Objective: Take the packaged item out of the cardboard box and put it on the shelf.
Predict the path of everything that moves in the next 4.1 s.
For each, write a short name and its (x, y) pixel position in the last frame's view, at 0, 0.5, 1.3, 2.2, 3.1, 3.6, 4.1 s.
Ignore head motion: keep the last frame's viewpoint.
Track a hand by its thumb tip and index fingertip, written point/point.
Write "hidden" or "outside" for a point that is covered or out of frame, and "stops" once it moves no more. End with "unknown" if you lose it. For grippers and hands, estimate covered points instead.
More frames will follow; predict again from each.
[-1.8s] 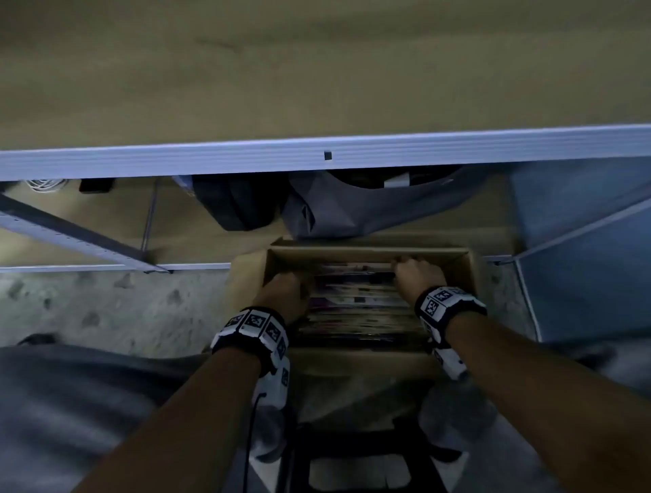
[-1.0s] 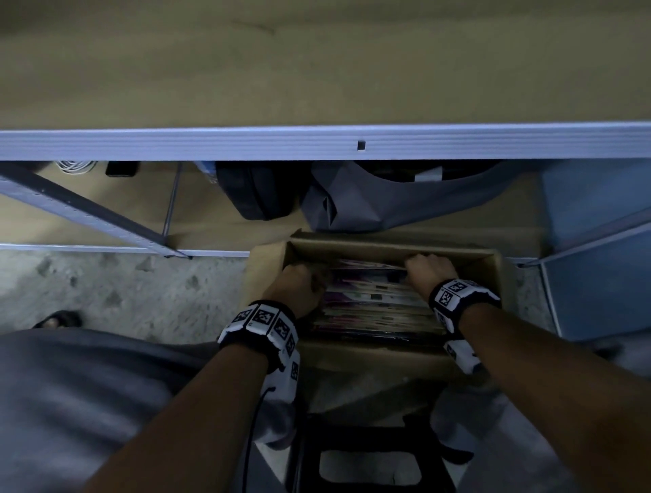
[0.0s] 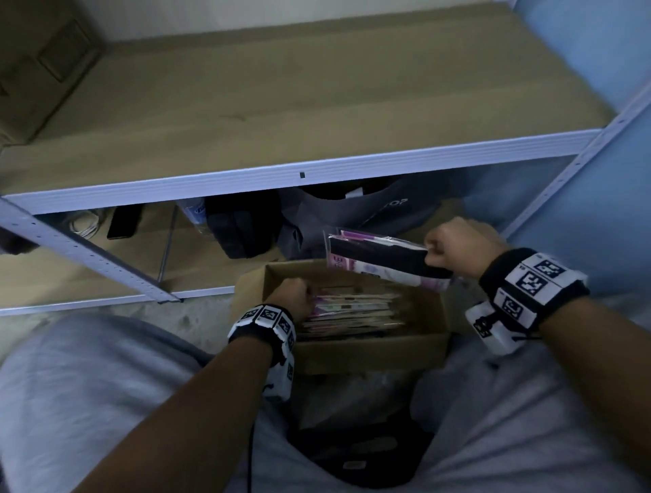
black sock packets with pink label: (387, 258) (436, 246) (435, 239) (442, 246) outside (169, 46) (174, 101)
beige sock packet with purple label: hidden (363, 296) (367, 299) (356, 286) (153, 143) (37, 104) (113, 123)
left hand: (316, 296)/(312, 300) (335, 292)/(337, 290) (336, 301)/(340, 294) (342, 279)/(341, 271) (58, 130)/(64, 127) outside (57, 117)/(70, 131)
right hand: (429, 257)/(443, 261) (481, 255)/(490, 253) (485, 248)/(492, 251) (488, 250)/(504, 246) outside (204, 47)/(194, 54) (195, 95)/(193, 105)

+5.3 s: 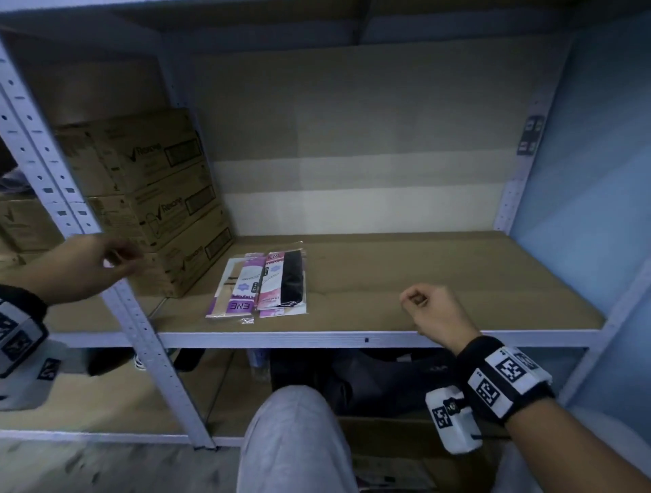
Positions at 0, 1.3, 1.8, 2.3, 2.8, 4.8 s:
bunch of beige and purple sock packets: hidden hidden (391, 460) (374, 463) (368, 462) (465, 424)
left hand: (139, 265)/(143, 259) (374, 434)/(372, 435) (367, 470)/(365, 458) (361, 473)/(352, 463) (349, 465)/(345, 457) outside/(379, 465)
right hand: (402, 299)/(399, 305) (419, 444)/(417, 448) (417, 467)/(418, 463) (400, 483)/(398, 469) (397, 473)/(395, 467) (491, 432)/(488, 434)

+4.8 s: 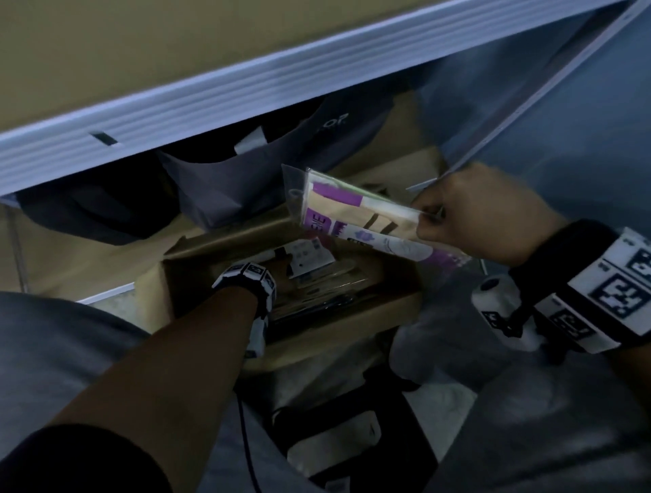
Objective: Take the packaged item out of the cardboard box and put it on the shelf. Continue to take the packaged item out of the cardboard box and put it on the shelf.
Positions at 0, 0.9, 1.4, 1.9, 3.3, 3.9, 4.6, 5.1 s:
bunch of beige and purple sock packets: (376, 222) (380, 227) (444, 205) hidden outside outside stops
beige sock packet with pink label: (297, 260) (314, 265) (313, 243) outside outside outside stops
left hand: (295, 285)/(282, 254) (286, 266)/(293, 256) (293, 255)/(298, 243) unknown
right hand: (416, 222)/(410, 222) (420, 228)/(411, 221) (548, 201)/(518, 199) unknown

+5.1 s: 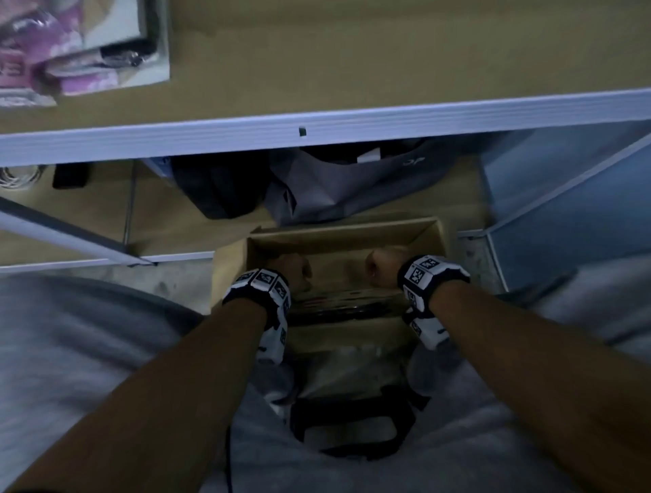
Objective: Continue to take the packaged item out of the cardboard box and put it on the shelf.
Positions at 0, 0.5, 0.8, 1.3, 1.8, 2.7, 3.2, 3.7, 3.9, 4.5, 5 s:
light green sock packets: hidden hidden hidden (329, 277) (324, 274) (428, 237) (439, 237) stops
left hand: (307, 282)/(306, 275) (301, 284)/(301, 278) (299, 284)/(300, 275) (297, 278)/(297, 269) (294, 273)/(297, 267) (346, 289)/(345, 281) unknown
right hand: (373, 277)/(374, 278) (369, 288)/(366, 279) (367, 291)/(363, 278) (363, 270)/(360, 268) (359, 262)/(355, 261) (466, 243)/(482, 253) (466, 247)/(475, 256) (465, 244)/(468, 256) (464, 243)/(465, 252) stops

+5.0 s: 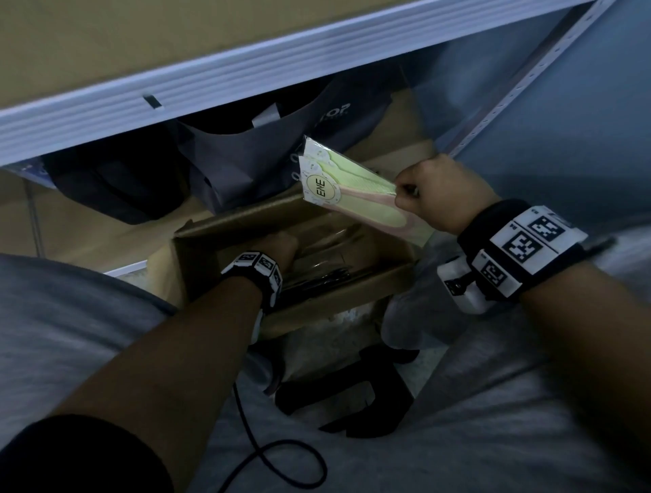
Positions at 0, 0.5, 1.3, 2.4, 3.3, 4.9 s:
light green sock packets: (364, 192) (371, 195) hidden outside outside outside
beige sock packet with pink label: (323, 249) (320, 250) (102, 45) outside hidden hidden
left hand: (286, 260)/(286, 254) (288, 249)/(300, 236) outside outside outside unknown
right hand: (398, 192)/(404, 202) (403, 189)/(417, 203) unknown

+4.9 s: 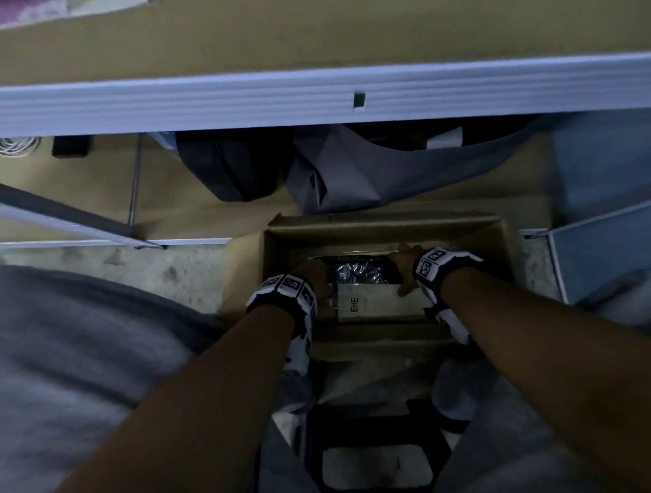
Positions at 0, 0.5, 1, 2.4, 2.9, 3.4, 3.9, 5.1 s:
pale green and black sock packets: hidden hidden (405, 292) (523, 280) (514, 270) (532, 276) outside hidden
black sock packet with pink label: hidden hidden (333, 291) hidden hidden (396, 296) (442, 284) hidden

